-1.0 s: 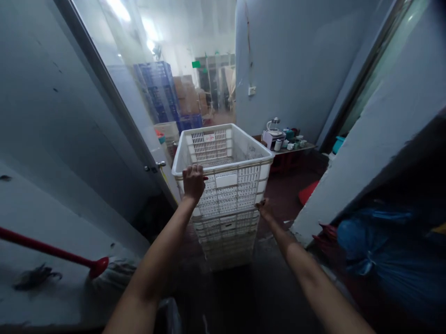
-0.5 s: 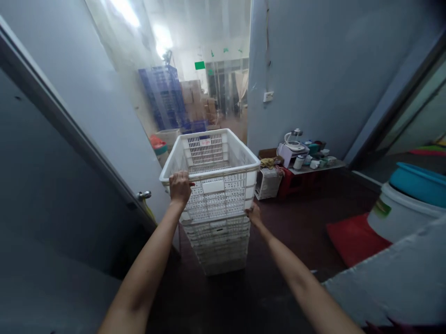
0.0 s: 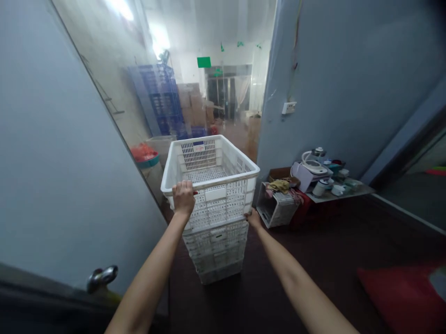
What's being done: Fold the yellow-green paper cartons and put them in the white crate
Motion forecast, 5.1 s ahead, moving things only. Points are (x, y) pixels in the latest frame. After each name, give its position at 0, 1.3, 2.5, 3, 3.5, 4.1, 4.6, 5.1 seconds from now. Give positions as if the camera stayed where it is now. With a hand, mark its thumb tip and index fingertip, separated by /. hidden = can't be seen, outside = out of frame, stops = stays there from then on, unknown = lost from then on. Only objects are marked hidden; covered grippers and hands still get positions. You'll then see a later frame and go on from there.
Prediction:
stack of white plastic crates: (213, 206) (187, 141) (185, 134) (184, 133) (187, 138) (187, 139) (196, 131) (205, 125)
clear plastic strip curtain: (195, 83) (195, 83) (227, 114) (224, 120) (221, 126) (225, 125) hidden hidden
left hand: (193, 189)/(191, 185) (176, 136)/(176, 135) (173, 136)/(175, 136) (173, 136)/(175, 136) (172, 136)/(174, 136) (172, 135)/(173, 135) (190, 127)/(189, 126) (200, 121)/(199, 120)
right hand: (242, 207)/(245, 205) (198, 128)/(198, 129) (223, 82)/(225, 88) unknown

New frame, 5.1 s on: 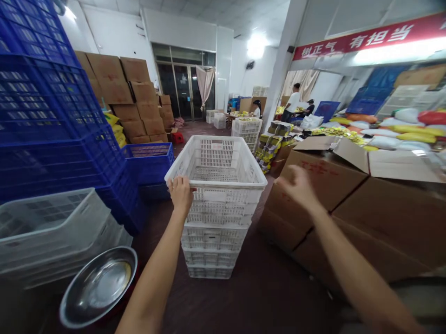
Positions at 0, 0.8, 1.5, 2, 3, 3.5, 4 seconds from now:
stack of white plastic crates: (215, 202) (208, 164) (212, 157) (210, 143) (206, 122) (203, 116) (200, 112)
left hand: (192, 186)/(187, 181) (197, 142)/(195, 139) (199, 155)/(197, 153) (202, 135)/(200, 133) (201, 117)/(200, 116) (198, 112)/(198, 111) (196, 108)/(196, 108)
right hand: (267, 185)/(271, 172) (232, 145)/(235, 142) (234, 156)/(235, 155) (224, 135)/(226, 132) (214, 117)/(215, 116) (209, 113)/(210, 112) (206, 108)/(206, 108)

